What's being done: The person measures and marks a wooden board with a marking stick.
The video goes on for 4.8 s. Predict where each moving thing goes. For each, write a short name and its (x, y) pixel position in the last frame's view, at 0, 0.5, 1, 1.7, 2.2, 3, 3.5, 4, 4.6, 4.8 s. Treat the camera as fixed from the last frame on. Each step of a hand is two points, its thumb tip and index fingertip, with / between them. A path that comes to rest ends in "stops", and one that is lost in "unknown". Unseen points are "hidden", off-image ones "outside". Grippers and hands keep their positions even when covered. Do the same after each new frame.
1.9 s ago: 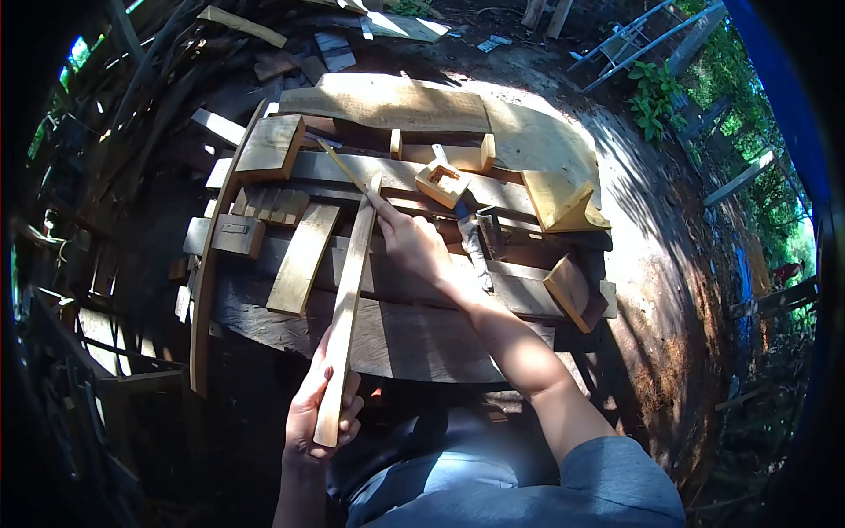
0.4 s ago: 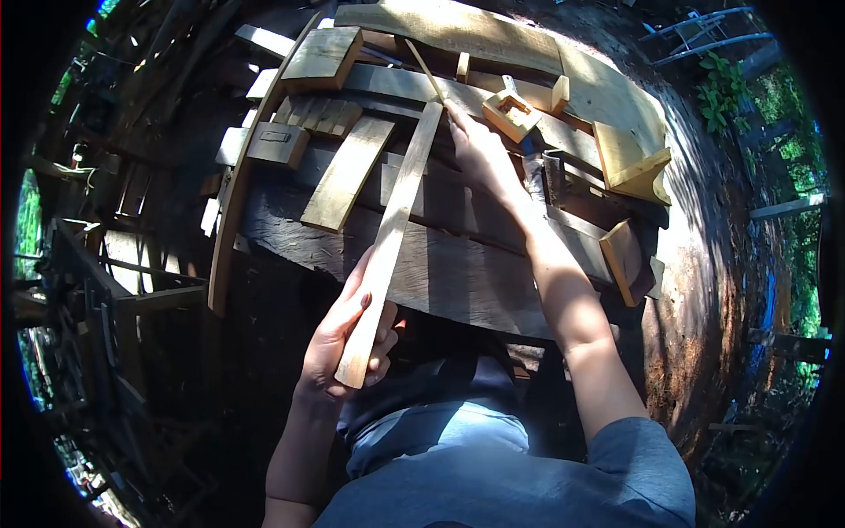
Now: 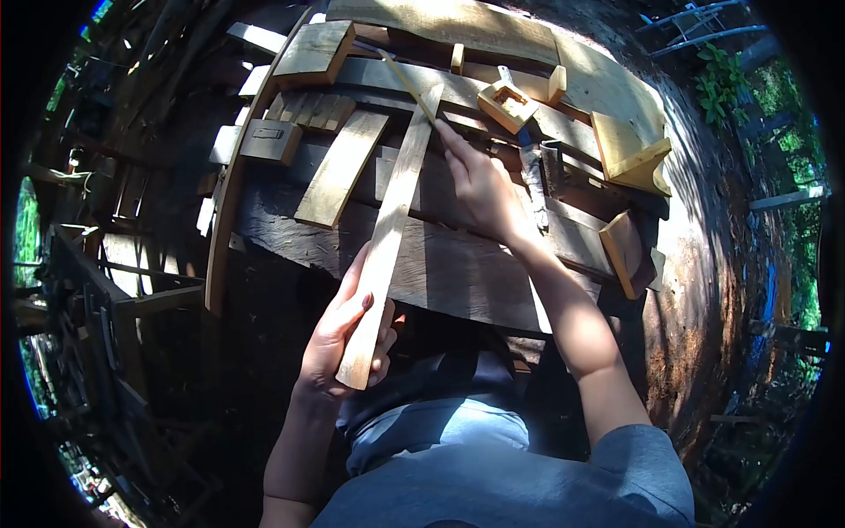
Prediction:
thin yellow marking stick: (408, 84) (403, 89) (401, 88) (418, 62) (423, 63) (369, 114) (399, 108) (402, 106) (403, 91) (373, 159)
left hand: (365, 291)/(377, 249) (362, 289)/(377, 247) (352, 291)/(372, 248) (345, 283)/(376, 260) (346, 284)/(376, 259) (344, 283)/(376, 265) (362, 290)/(374, 256) (383, 296)/(372, 246) stops
right hand: (451, 156)/(442, 123) (448, 161)/(439, 127) (446, 161)/(437, 127) (445, 116)/(437, 90) (445, 111)/(441, 91) (435, 205)/(418, 162) (449, 193)/(437, 149) (447, 186)/(437, 146) (446, 164)/(434, 124) (449, 254)/(424, 210)

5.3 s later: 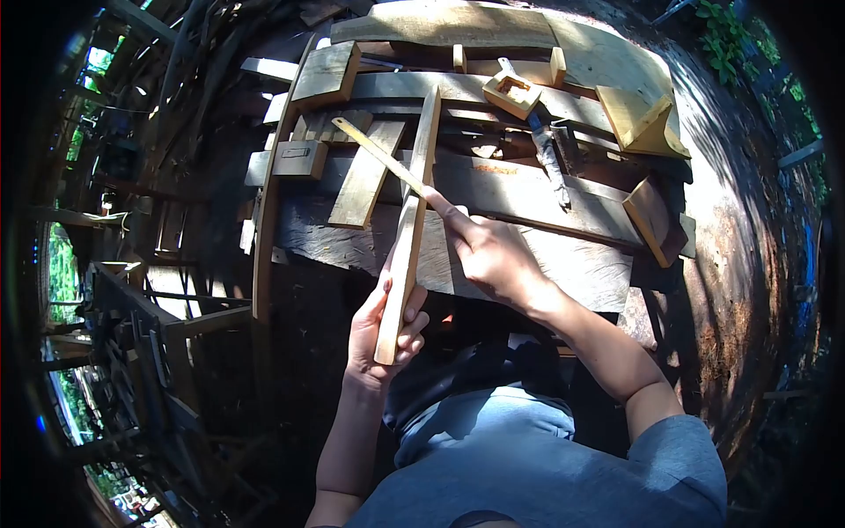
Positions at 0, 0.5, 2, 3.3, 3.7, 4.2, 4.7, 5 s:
long wooden slat: (412, 222) (415, 220) (400, 217) (391, 224) (386, 220) (378, 209) stops
thin yellow marking stick: (379, 154) (392, 138) (392, 101) (384, 100) (361, 146) (342, 155) (364, 125) (374, 121)
left hand: (378, 273)/(411, 288) (378, 271)/(409, 290) (358, 264)/(386, 289) (380, 301)/(360, 252) (376, 311)/(365, 260) (354, 301)/(346, 252) (348, 303)/(336, 248) (344, 305)/(334, 249)
right hand: (450, 230)/(431, 191) (453, 221)/(441, 177) (443, 175)/(430, 140) (434, 156)/(419, 124) (439, 223)/(416, 181) (428, 232)/(401, 185) (430, 208)/(413, 168) (434, 194)/(420, 162)

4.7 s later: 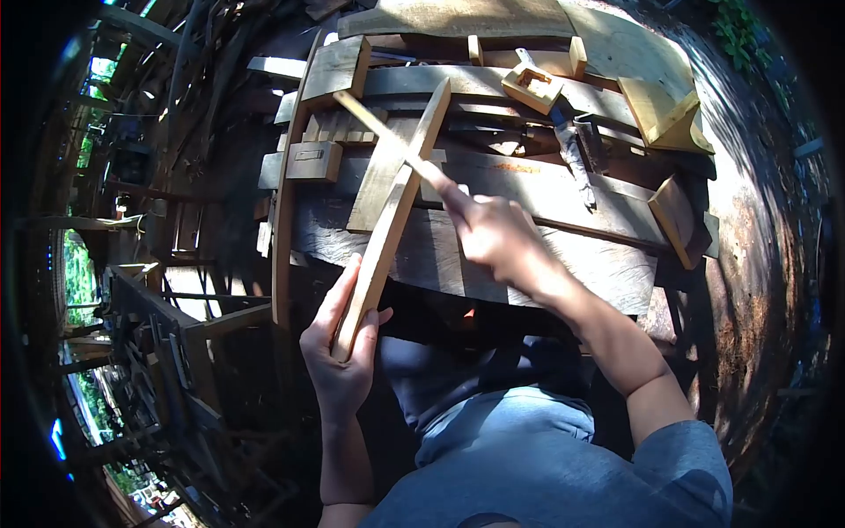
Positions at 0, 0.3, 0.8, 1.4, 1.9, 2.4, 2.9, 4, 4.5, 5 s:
thin yellow marking stick: (379, 128) (389, 122) (397, 137) (411, 89) (433, 75) (400, 99) (407, 116) (414, 78) (409, 95) (407, 115)
left hand: (370, 317)/(355, 263) (367, 319)/(354, 264) (367, 314)/(353, 262) (367, 313)/(356, 262) (372, 313)/(357, 262) (362, 308)/(350, 258) (370, 311)/(357, 262) (360, 305)/(344, 254) stops
right hand: (452, 214)/(433, 171) (456, 199)/(440, 165) (464, 222)/(449, 191) (457, 156)/(447, 124) (463, 138)/(459, 109) (454, 171)/(439, 137) (455, 205)/(443, 164) (441, 154)/(439, 121) (445, 194)/(442, 151) (446, 208)/(442, 163)

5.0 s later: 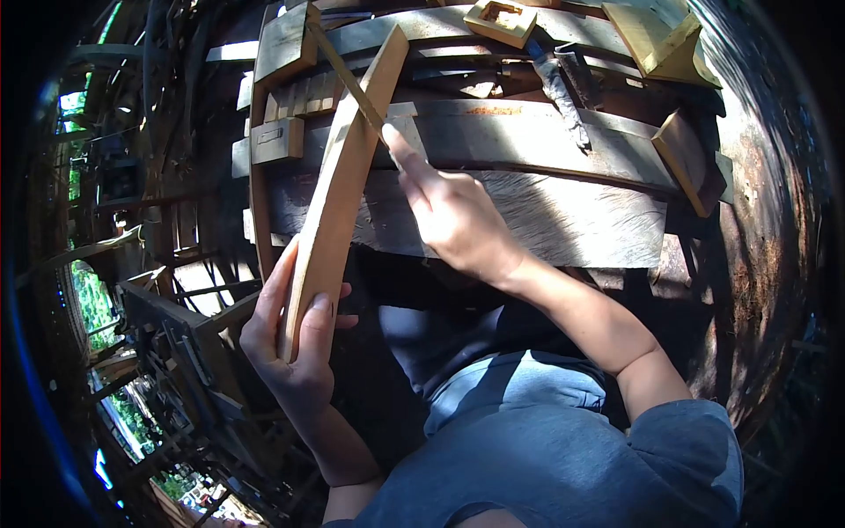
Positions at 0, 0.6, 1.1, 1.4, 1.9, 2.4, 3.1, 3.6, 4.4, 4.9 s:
long wooden slat: (338, 189) (328, 189) (331, 199) (330, 210) (316, 218) (320, 207) (335, 189) (339, 186) (329, 187) (330, 187)
thin yellow marking stick: (346, 75) (340, 48) (314, 85) (313, 92) (320, 84) (342, 40) (325, 77) (343, 41) (322, 73) (335, 51)
left hand: (318, 297)/(294, 239) (300, 298)/(281, 238) (319, 299)/(297, 243) (321, 302)/(301, 246) (324, 305)/(298, 252) (316, 302)/(294, 251) (328, 306)/(308, 250) (322, 301)/(301, 252) (313, 297)/(293, 247) (308, 297)/(292, 244)
right hand: (408, 170)/(397, 119) (394, 150)/(385, 109) (402, 160)/(379, 112) (407, 170)/(373, 124) (412, 152)/(387, 114) (408, 95)/(390, 61) (413, 140)/(395, 108) (409, 98)/(393, 68) (408, 147)/(392, 114) (411, 118)/(396, 87)

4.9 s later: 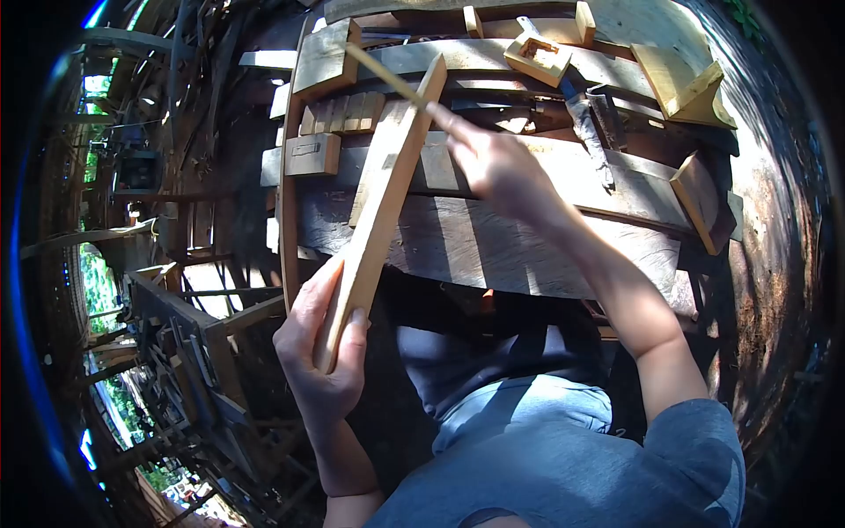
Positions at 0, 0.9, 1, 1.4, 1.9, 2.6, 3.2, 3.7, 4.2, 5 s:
long wooden slat: (380, 211) (385, 226) (388, 221) (387, 216) (399, 214) (396, 218) (397, 219) (389, 215) (397, 215) (380, 213)
thin yellow marking stick: (387, 75) (398, 74) (416, 47) (412, 55) (397, 70) (399, 63) (387, 66) (372, 95) (402, 57) (392, 64)
left hand: (349, 315)/(338, 262) (377, 323)/(377, 270) (377, 322)/(374, 270) (367, 320)/(353, 272) (369, 317)/(350, 260) (365, 318)/(355, 260) (366, 319)/(352, 263) (357, 318)/(342, 256) (367, 325)/(353, 265) (355, 319)/(343, 261)
right hand: (455, 150)/(442, 118) (464, 124)/(447, 99) (462, 100)/(449, 71) (458, 122)/(449, 88) (441, 165)/(440, 122) (433, 159)/(423, 118) (432, 155)/(424, 117) (437, 191)/(425, 152) (443, 148)/(433, 113) (439, 154)/(429, 118)

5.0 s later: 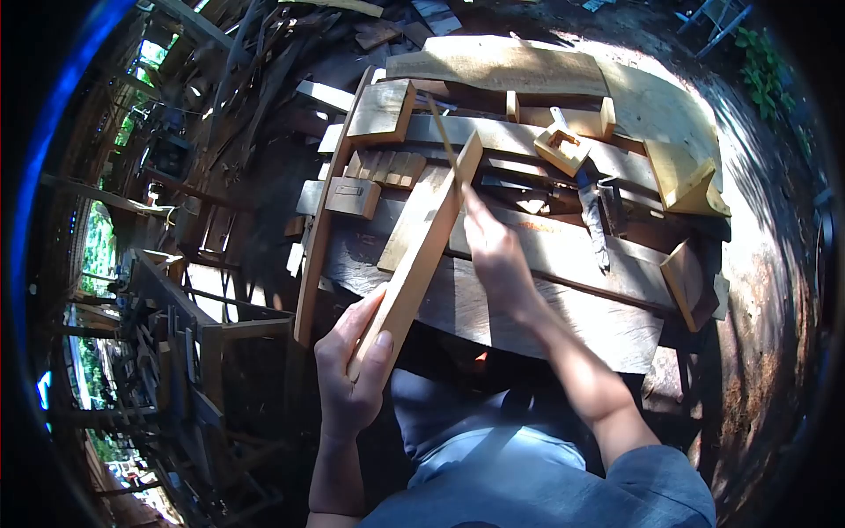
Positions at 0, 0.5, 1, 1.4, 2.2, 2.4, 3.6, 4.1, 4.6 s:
long wooden slat: (420, 259) (415, 258) (406, 261) (396, 270) (396, 276) (396, 263) (406, 248) (422, 256) (425, 259)
thin yellow marking stick: (445, 137) (429, 151) (439, 127) (441, 128) (445, 117) (424, 136) (406, 149) (432, 151) (452, 131)
left hand: (383, 338)/(381, 291) (381, 337)/(380, 291) (376, 335)/(376, 290) (377, 337)/(377, 292) (378, 336)/(378, 292) (370, 334)/(369, 291) (347, 321)/(350, 277) (370, 341)/(365, 295) (374, 344)/(370, 296)
right hand: (468, 221)/(465, 190) (471, 239)/(469, 201) (477, 193)/(473, 169) (474, 187)/(476, 169) (474, 173)/(471, 152) (469, 208)/(462, 178) (451, 231)/(444, 194) (464, 236)/(460, 200) (468, 205)/(464, 184)

